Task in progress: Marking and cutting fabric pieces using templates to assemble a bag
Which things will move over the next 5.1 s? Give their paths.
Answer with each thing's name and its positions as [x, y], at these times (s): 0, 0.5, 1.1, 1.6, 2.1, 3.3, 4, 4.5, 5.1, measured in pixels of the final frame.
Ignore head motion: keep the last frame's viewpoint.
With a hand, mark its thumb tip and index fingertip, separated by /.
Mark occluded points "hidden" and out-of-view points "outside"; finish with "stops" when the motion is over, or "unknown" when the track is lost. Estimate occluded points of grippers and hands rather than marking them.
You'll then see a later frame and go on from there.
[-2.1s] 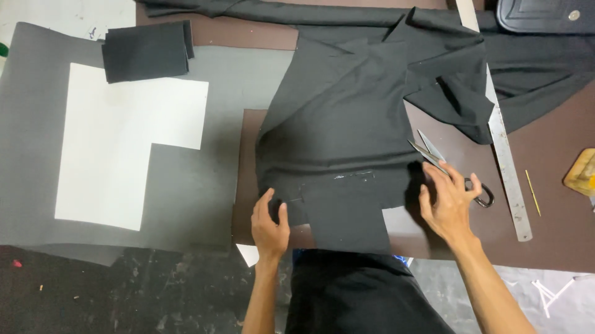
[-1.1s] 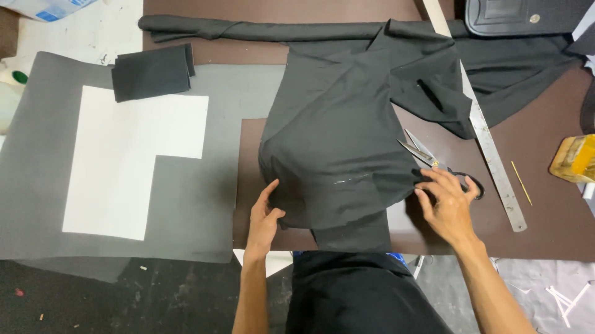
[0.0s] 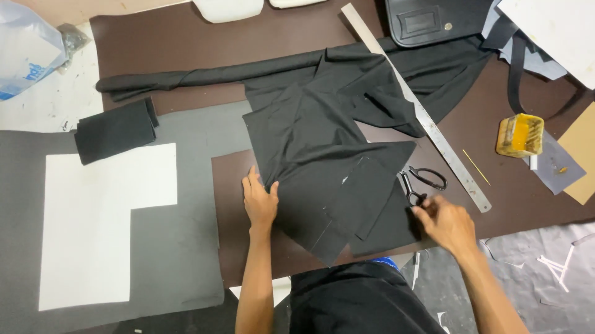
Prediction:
black fabric lining piece with zipper: [330, 176] [317, 191] [320, 190] [316, 187] [319, 184] [317, 189] [317, 192] [313, 190] [303, 193]
left hand: [276, 184]/[253, 168] [267, 219]/[238, 203] [327, 242]/[311, 218] [342, 245]/[340, 233] [335, 236]/[337, 236] [297, 252]/[302, 248] [249, 198]/[246, 191] [234, 175]/[237, 174] [311, 260]/[298, 245]
right hand: [416, 211]/[426, 208] [402, 233]/[410, 231] [403, 232]/[409, 232] [397, 221]/[402, 227] [398, 212]/[400, 218] [388, 178]/[378, 174] [379, 170]/[371, 157] [377, 194]/[369, 181] [399, 195]/[387, 189]

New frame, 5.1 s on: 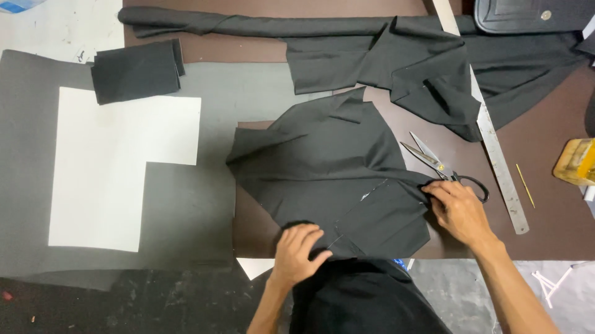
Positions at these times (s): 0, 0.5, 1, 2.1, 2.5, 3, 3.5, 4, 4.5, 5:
black fabric lining piece with zipper: [333, 178] [335, 181] [345, 189] [326, 172] [313, 160] [310, 155] [313, 156] [319, 142] [314, 139] [312, 133]
left hand: [332, 251]/[321, 233] [324, 247]/[327, 245] [327, 261]/[333, 258] [267, 181]/[274, 181] [252, 147]/[239, 130] [293, 176]/[285, 155] [330, 212]/[327, 192] [257, 97]/[254, 94] [269, 168]/[269, 162] [251, 137]/[234, 132]
right hand: [436, 199]/[424, 189] [434, 204]/[430, 199] [456, 234]/[455, 234] [384, 129]/[380, 128] [363, 104]/[357, 96] [353, 141]/[348, 127] [372, 156]/[376, 152] [390, 127]/[394, 120] [374, 132]/[373, 129] [378, 99]/[384, 82]

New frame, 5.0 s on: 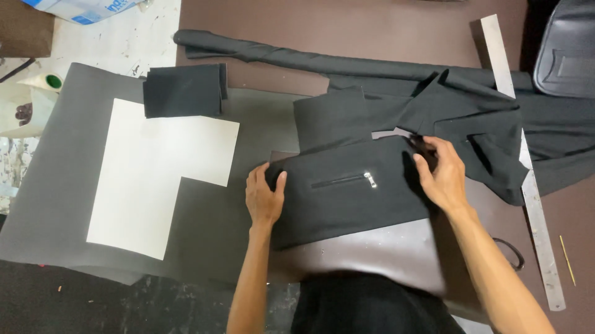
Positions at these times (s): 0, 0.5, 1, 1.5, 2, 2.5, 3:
black fabric lining piece with zipper: [346, 184] [349, 185] [350, 184] [336, 187] [211, 137] [164, 86] [171, 89]
left hand: [284, 175]/[268, 166] [278, 185]/[279, 189] [289, 178]/[285, 174] [297, 175]/[281, 152] [182, 116]/[171, 94] [84, 50]/[26, 46] [330, 227]/[328, 214]
right hand: [417, 155]/[426, 139] [410, 227]/[407, 219] [415, 227]/[408, 219] [416, 226]/[409, 220] [411, 226]/[402, 222] [411, 222]/[401, 219] [403, 222]/[396, 219]

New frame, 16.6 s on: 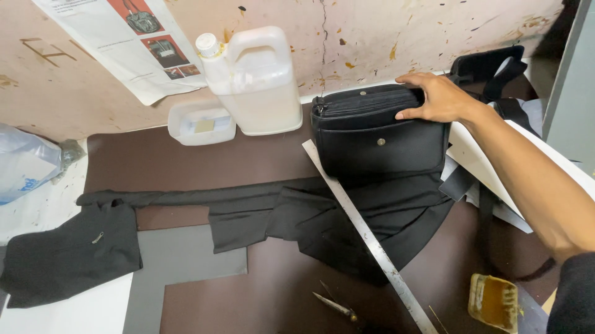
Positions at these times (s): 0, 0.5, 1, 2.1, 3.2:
right hand: [399, 119]/[396, 82] [429, 190]/[436, 168] outside/[411, 320] outside/[407, 327] outside/[450, 320]

